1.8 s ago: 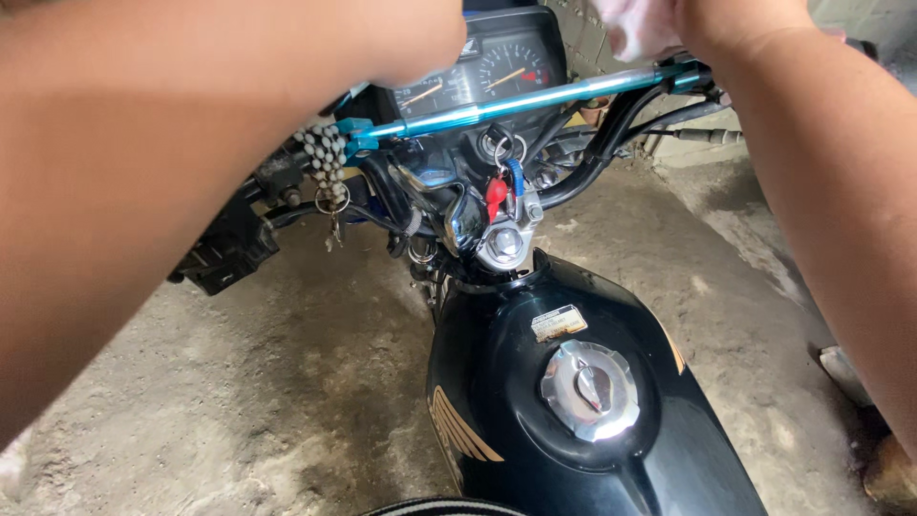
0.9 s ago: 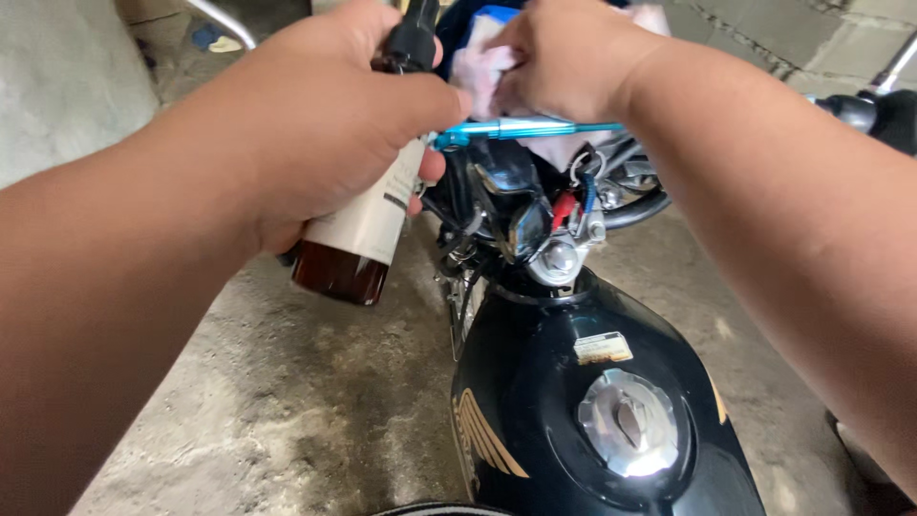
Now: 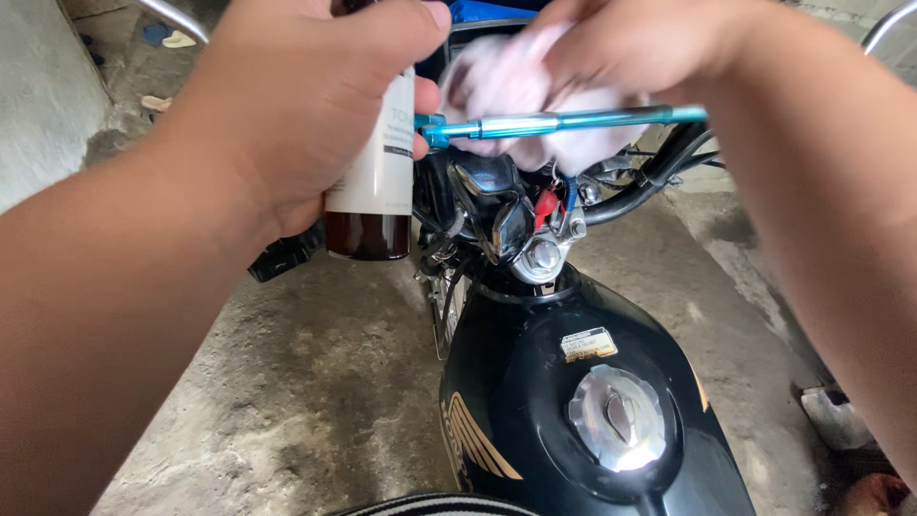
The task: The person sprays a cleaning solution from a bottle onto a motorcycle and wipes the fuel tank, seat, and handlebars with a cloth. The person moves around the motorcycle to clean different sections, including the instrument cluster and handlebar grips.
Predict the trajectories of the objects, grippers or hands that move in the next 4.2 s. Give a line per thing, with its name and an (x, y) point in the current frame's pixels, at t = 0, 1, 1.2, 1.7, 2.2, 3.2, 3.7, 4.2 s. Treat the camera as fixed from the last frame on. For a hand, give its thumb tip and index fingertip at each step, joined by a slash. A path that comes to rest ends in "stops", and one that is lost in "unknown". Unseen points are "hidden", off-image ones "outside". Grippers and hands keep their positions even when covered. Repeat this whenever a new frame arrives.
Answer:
brown spray bottle with white label: (375, 143) (451, 106) (490, 290) (500, 281) (385, 113) (377, 121) (381, 131) (382, 129)
pale pink cloth: (537, 100) (687, 144) (786, 151) (725, 89) (519, 75) (602, 66) (690, 109) (622, 122)
left hand: (437, 25)/(433, 18) outside (599, 192)/(602, 151) (621, 200)/(618, 160) outside/(428, 12) (424, 5)/(415, 7) (431, 16)/outside (436, 22)/outside
right hand: (539, 88)/(507, 92) (668, 151)/(628, 110) (698, 77)/(653, 61) (634, 43)/(620, 38) (532, 108)/(509, 35) (591, 97)/(576, 40) (606, 108)/(600, 117) (572, 157)/(527, 135)

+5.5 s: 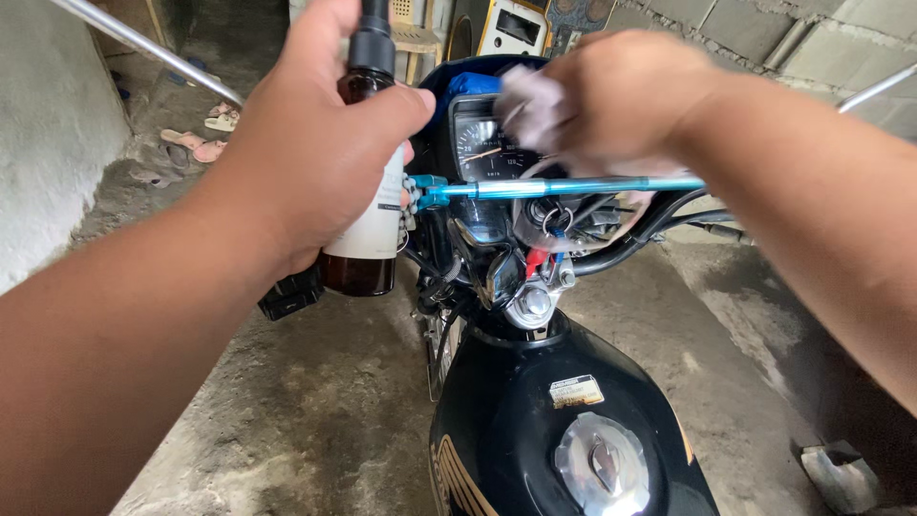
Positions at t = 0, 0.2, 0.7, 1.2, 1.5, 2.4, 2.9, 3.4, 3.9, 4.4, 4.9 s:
brown spray bottle with white label: (370, 193) (370, 200) (369, 204) (370, 207) (369, 211) (374, 224) (400, 251) (389, 266) (327, 255) (329, 254) (447, 372)
pale pink cloth: (545, 118) (499, 152) (602, 144) (552, 158) (602, 135) (604, 133) (543, 177) (634, 168) (476, 207) (639, 245) (507, 248)
left hand: (420, 105)/(390, 16) (422, 106)/outside (424, 118)/outside (427, 106)/(400, 56) (425, 109)/(397, 63) (442, 144)/(424, 38) (456, 203)/(447, 90) (449, 207)/(441, 90) (392, 158)/(369, 120) (415, 169)/(395, 138) (497, 331)/(486, 238)
right hand: (581, 160)/(554, 118) (515, 174)/(471, 127) (593, 150)/(577, 129) (563, 167)/(518, 129) (586, 145)/(581, 121) (627, 139)/(595, 136) (483, 243)/(468, 145) (633, 203)/(636, 140) (461, 195)/(445, 149) (617, 282)/(639, 208) (505, 295)/(490, 204)

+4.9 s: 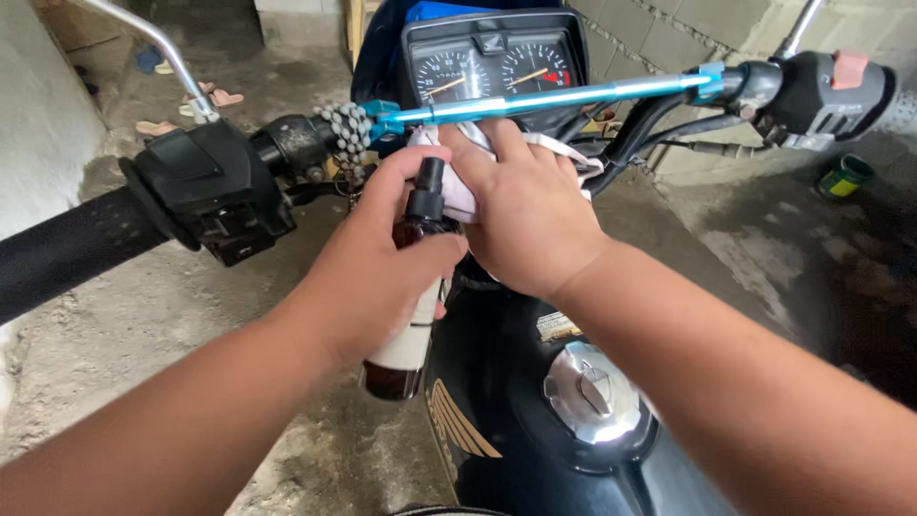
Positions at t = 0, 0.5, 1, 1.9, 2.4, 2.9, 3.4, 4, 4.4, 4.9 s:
brown spray bottle with white label: (415, 294) (417, 311) (394, 331) (401, 149) (481, 24) outside outside outside outside outside
pale pink cloth: (466, 172) (552, 289) (512, 296) (499, 300) (490, 295) (503, 288) (503, 289) (506, 288) (507, 276) (510, 270)
left hand: (458, 247)/(441, 161) (454, 256)/(443, 176) (428, 250)/(417, 211) (432, 52)/(434, 84) outside outside outside (514, 32)/outside (509, 61)/outside (512, 7)/outside
right hand: (470, 221)/(443, 128) (531, 280)/(543, 246) (474, 230)/(499, 144) (442, 237)/(463, 152) (435, 222)/(470, 156) (443, 216)/(476, 160) (448, 215)/(481, 163) (458, 191)/(487, 166) (470, 171)/(477, 168) (471, 160)/(463, 178)

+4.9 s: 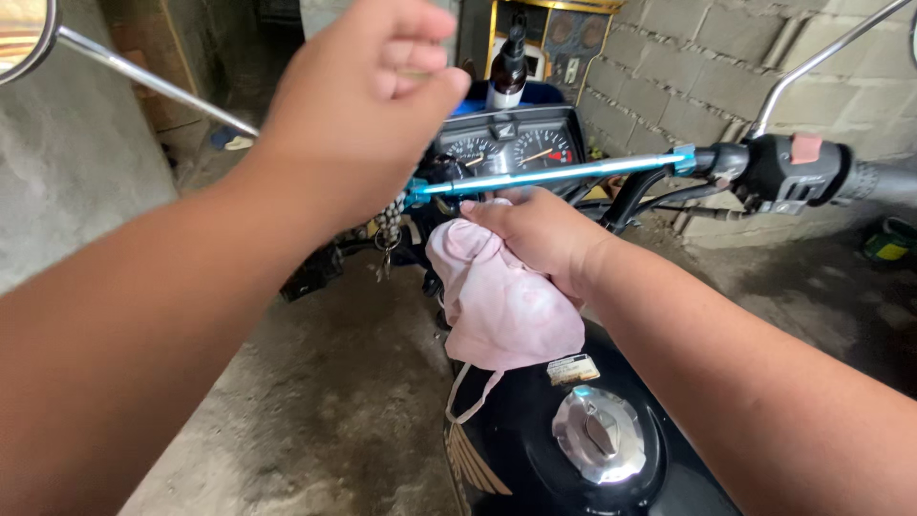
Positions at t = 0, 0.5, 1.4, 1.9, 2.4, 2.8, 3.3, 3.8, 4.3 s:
pale pink cloth: (502, 301) (490, 309) (478, 291) (558, 354) (559, 477) (539, 469) (553, 491) (455, 409) (544, 392)
dark sunglasses: (454, 214) (454, 214) (426, 99) (449, 176) (479, 278) (466, 308) (420, 328) (394, 336) (413, 325)
left hand: (470, 94)/(452, 35) (441, 127)/(417, 130) (378, 28)/(382, 38) unknown
right hand: (465, 206)/(462, 222) (467, 226)/(477, 213) (494, 203)/(496, 198) (580, 250)/(537, 190) (558, 350)/(529, 332) (558, 355)/(525, 365) (538, 373)/(501, 396) (444, 378)/(466, 320) (561, 321)/(574, 288)

